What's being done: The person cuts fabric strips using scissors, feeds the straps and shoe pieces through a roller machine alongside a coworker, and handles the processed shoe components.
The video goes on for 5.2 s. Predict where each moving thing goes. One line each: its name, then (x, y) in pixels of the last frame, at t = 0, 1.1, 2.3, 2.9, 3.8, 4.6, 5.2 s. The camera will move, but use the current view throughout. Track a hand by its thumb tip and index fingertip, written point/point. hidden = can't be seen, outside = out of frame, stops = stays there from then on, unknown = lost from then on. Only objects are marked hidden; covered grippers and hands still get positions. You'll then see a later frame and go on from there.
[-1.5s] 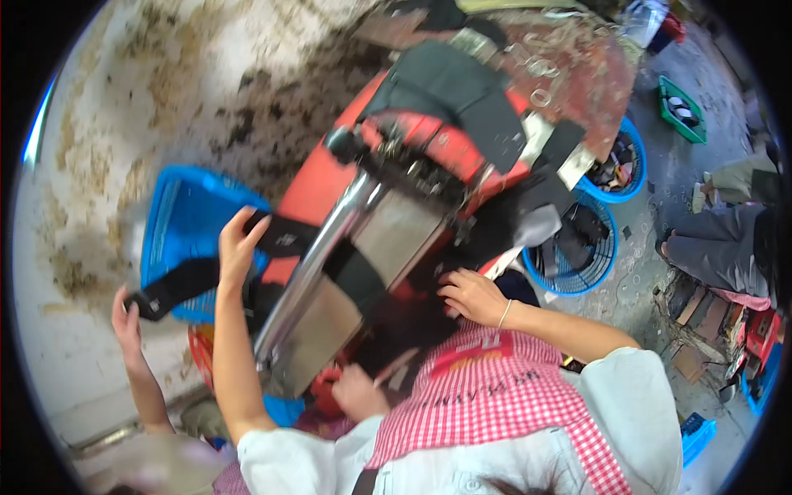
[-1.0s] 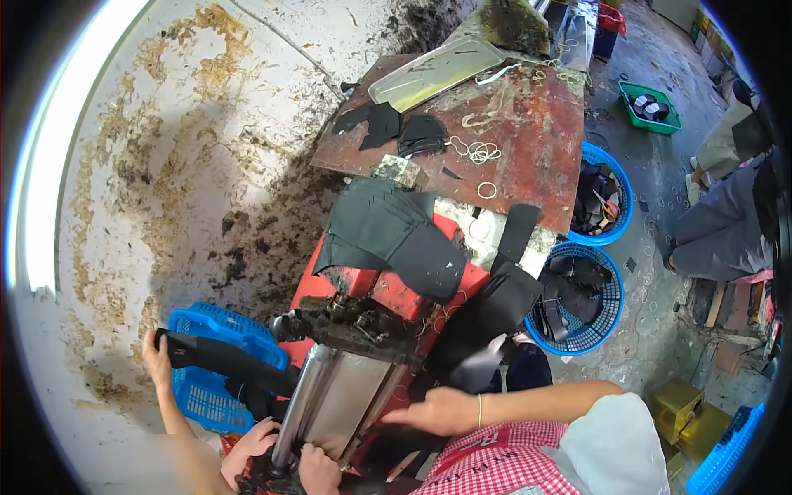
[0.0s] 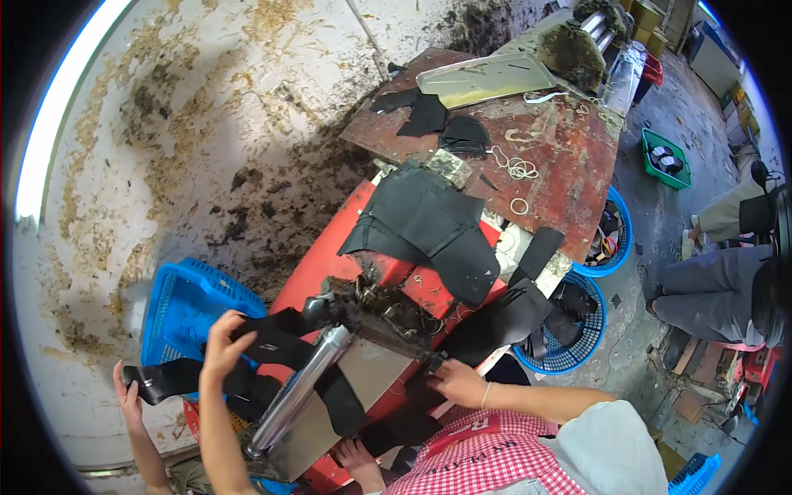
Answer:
bunch of black fabric pieces: (278, 325) (289, 325) (266, 279) (300, 326) (218, 285) (301, 325) (260, 276)
black fabric strip: hidden (416, 412) (298, 324) hidden hidden hidden hidden
black fabric strip: hidden hidden (434, 377) (367, 410) (228, 313) hidden hidden
black fabric strip: hidden hidden hidden hidden (440, 378) (368, 406) (296, 330)
left hand: (253, 338)/(245, 331) (269, 348)/(276, 341) (222, 281)/(216, 261) (299, 348)/(301, 342) (159, 273)/(152, 260) (309, 349)/(312, 342) (206, 283)/(196, 262)
right hand: (434, 394)/(427, 386) (441, 410)/(418, 407) (433, 374)/(425, 366) (360, 401)/(360, 380) (456, 375)/(443, 372) (366, 395)/(357, 375) (451, 369)/(436, 362)

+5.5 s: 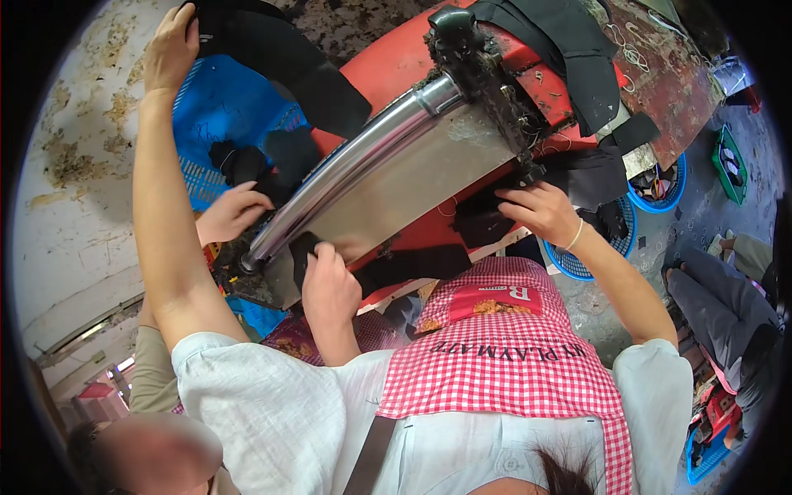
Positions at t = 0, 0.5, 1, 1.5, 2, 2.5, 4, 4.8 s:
bunch of black fabric pieces: (262, 31) (363, 96) (326, 56) (325, 66) (352, 104) (311, 34) (280, 33) (318, 48)
black fabric strip: (493, 213) (407, 223) (356, 129) (346, 86) hidden hidden hidden hidden
black fabric strip: hidden hidden (490, 215) (455, 256) (407, 195) (305, 86) hidden hidden
black fabric strip: hidden hidden hidden hidden hidden (491, 218) (304, 76) hidden
black fabric strip: hidden hidden hidden hidden hidden hidden (450, 257) (327, 111)
left hand: (195, 19)/(195, 3) (354, 130)/(358, 130) (282, 55)/(276, 46) (280, 56)/(293, 41) (340, 115)/(333, 103) (220, 18)/(218, 2) (231, 27)/(242, 7) (252, 42)/(246, 32)
right hand: (514, 219)/(506, 210) (414, 203)/(410, 189) (504, 208)/(498, 192) (463, 229)/(462, 204) (466, 245)/(462, 220) (505, 217)/(496, 207) (464, 248)/(459, 229) (505, 199)/(500, 185)

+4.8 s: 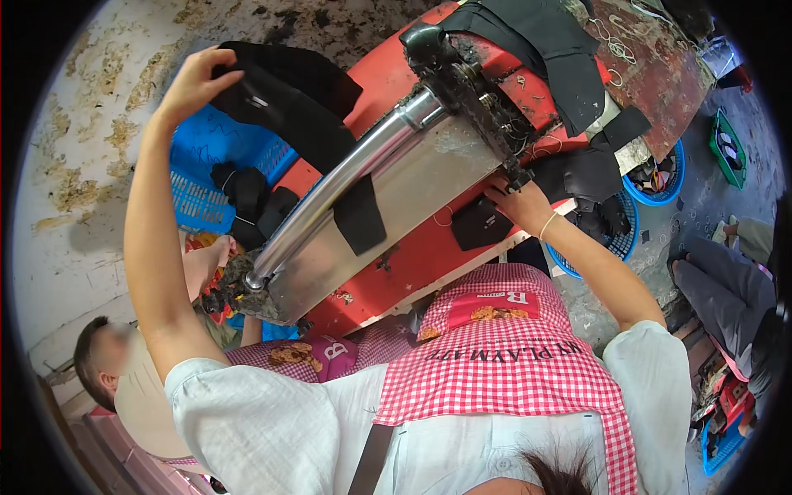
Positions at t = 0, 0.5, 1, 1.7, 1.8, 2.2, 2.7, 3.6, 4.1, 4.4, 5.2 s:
bunch of black fabric pieces: (303, 71) (289, 74) (337, 117) outside outside (538, 25) (536, 34) stops
black fabric strip: (488, 219) (445, 260) (378, 197) hidden hidden hidden hidden hidden hidden hidden hidden
black fabric strip: hidden hidden (490, 215) (500, 213) (511, 214) (517, 266) (393, 222) (250, 109) (341, 139) (324, 109) (315, 131)
black fabric strip: hidden hidden hidden hidden hidden (507, 205) (507, 205) (456, 261) (390, 225) (361, 176) hidden
black fabric strip: hidden hidden hidden hidden hidden hidden hidden hidden (484, 216) (484, 216) (409, 238)
left hand: (238, 72)/(231, 62) (250, 93)/(270, 83) (306, 139)/(301, 126) unknown
right hand: (499, 205)/(492, 191) (439, 244)/(433, 214) (474, 267)/(467, 250) (506, 237)/(503, 233) (519, 248)/(518, 244) (530, 261)/(526, 247) (408, 225)/(406, 215) (472, 258)/(454, 220) (436, 263)/(432, 216) (503, 206)/(493, 187) (410, 226)/(410, 203)

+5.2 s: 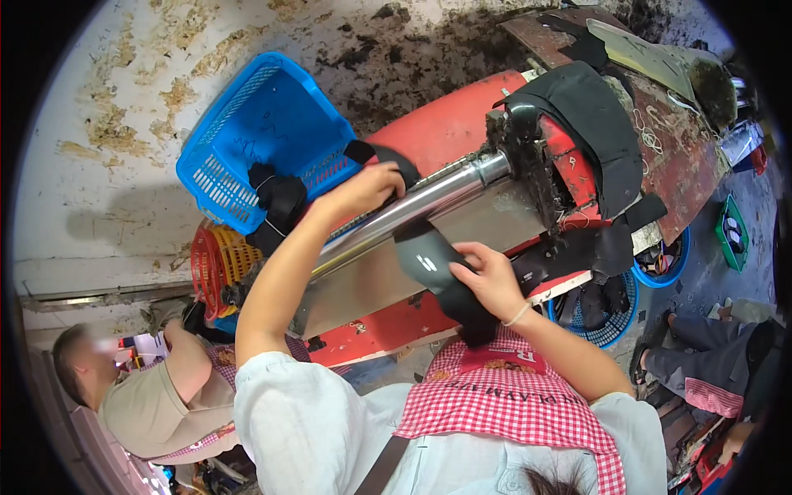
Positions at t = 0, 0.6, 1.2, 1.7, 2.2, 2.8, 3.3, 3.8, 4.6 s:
black fabric strip: (445, 278) (388, 170) (403, 142) hidden hidden hidden hidden hidden hidden
black fabric strip: (538, 264) (538, 264) (474, 286) (431, 210) (344, 114) hidden hidden hidden hidden
black fabric strip: hidden hidden hidden (513, 277) (471, 290) (419, 202) (329, 99) hidden hidden
black fabric strip: hidden hidden hidden hidden hidden (512, 275) (517, 277) (440, 263) (350, 106)
black fabric strip: hidden hidden hidden hidden hidden hidden hidden (513, 274) (490, 314)
left hand: (389, 186)/(397, 187) (324, 103)/(326, 83) (368, 143)/(385, 141) (364, 131)/(363, 116) (287, 48)/(297, 29) (365, 129)/(361, 122) (256, 48)/(260, 29) (402, 187)/(400, 179) (293, 56)/(305, 44)
right hand: (450, 267)/(452, 246) (534, 264)/(530, 250) (475, 272)/(471, 264) (531, 273)/(527, 264) (489, 290)/(487, 274) (533, 277)/(530, 260) (530, 293)/(533, 282) (460, 313)/(464, 296) (487, 297)/(482, 281)

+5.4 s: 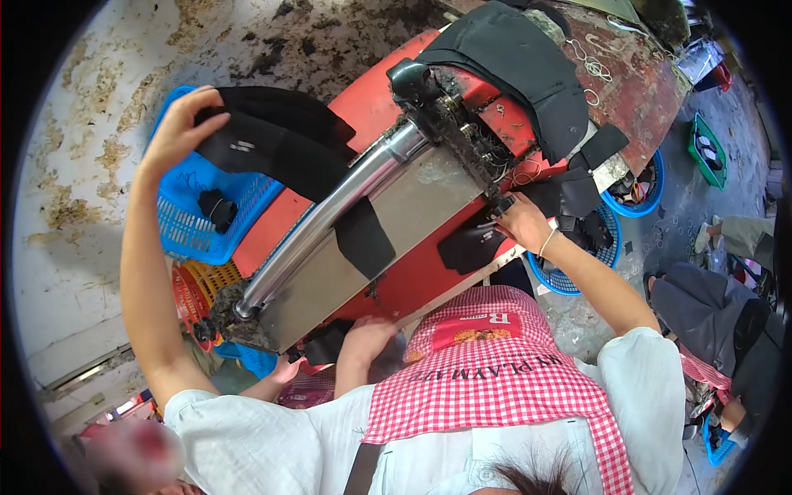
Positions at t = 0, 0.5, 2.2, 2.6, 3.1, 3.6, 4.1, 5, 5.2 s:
black fabric strip: (316, 173) (298, 144) hidden hidden hidden hidden hidden hidden hidden
black fabric strip: (476, 244) (426, 272) hidden hidden hidden hidden hidden hidden hidden
black fabric strip: hidden hidden (354, 220) (285, 160) hidden hidden hidden hidden hidden
black fabric strip: hidden hidden (470, 245) (470, 245) (388, 253) (331, 174) (272, 128) hidden hidden
black fabric strip: hidden hidden hidden hidden hidden (474, 244) (433, 289) (364, 211) (321, 156)
black fabric strip: hidden hidden hidden hidden hidden hidden hidden (455, 307) (440, 281)
left hand: (222, 118)/(212, 111) (255, 118)/(269, 106) (300, 165)/(293, 152) (199, 94)/(199, 76) (322, 175)/(332, 169) (250, 118)/(245, 101) (216, 83)/(230, 62) (292, 150)/(282, 138) (243, 109)/(238, 87)
right hand: (499, 227)/(496, 217) (429, 268)/(426, 249) (478, 268)/(470, 254) (497, 234)/(494, 227) (394, 248)/(394, 225) (495, 229)/(485, 216) (459, 276)/(450, 261) (455, 300)/(450, 288) (453, 285)/(446, 269)

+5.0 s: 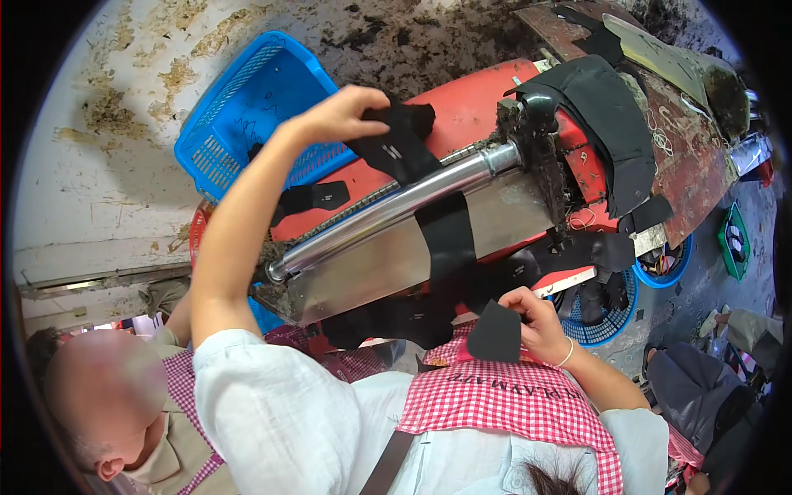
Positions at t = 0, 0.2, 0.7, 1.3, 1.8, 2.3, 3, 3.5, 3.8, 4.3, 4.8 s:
black fabric strip: (436, 210) (412, 145) hidden hidden hidden hidden hidden hidden hidden hidden hidden
black fabric strip: (497, 324) (488, 297) (456, 249) (391, 145) (374, 120) hidden hidden hidden hidden hidden hidden
black fabric strip: hidden hidden hidden (513, 270) (474, 278) (428, 219) (365, 105) hidden hidden hidden hidden
black fabric strip: hidden hidden hidden hidden hidden (511, 273) (519, 271) (447, 255) (432, 209) (366, 111) hidden
black fabric strip: hidden hidden hidden hidden hidden hidden hidden hidden (513, 273) (500, 284) (439, 232)
left hand: (386, 130)/(378, 115) (352, 73)/(353, 50) (403, 145)/(422, 146) (335, 63)/(340, 38) (346, 83)/(371, 75) (382, 140)/(374, 125) (326, 37)/(336, 26) (413, 172)/(419, 170) (379, 124)/(379, 107) (307, 28)/(317, 9) (399, 162)/(386, 151)
right hand: (499, 318)/(498, 305) (499, 304)/(496, 287) (466, 255)/(465, 241) (531, 261)/(525, 248) (503, 279)/(503, 257) (526, 275)/(524, 262) (546, 270)/(545, 265) (457, 271)/(467, 238) (531, 276)/(527, 260) (521, 284)/(521, 269) (502, 301)/(501, 283)

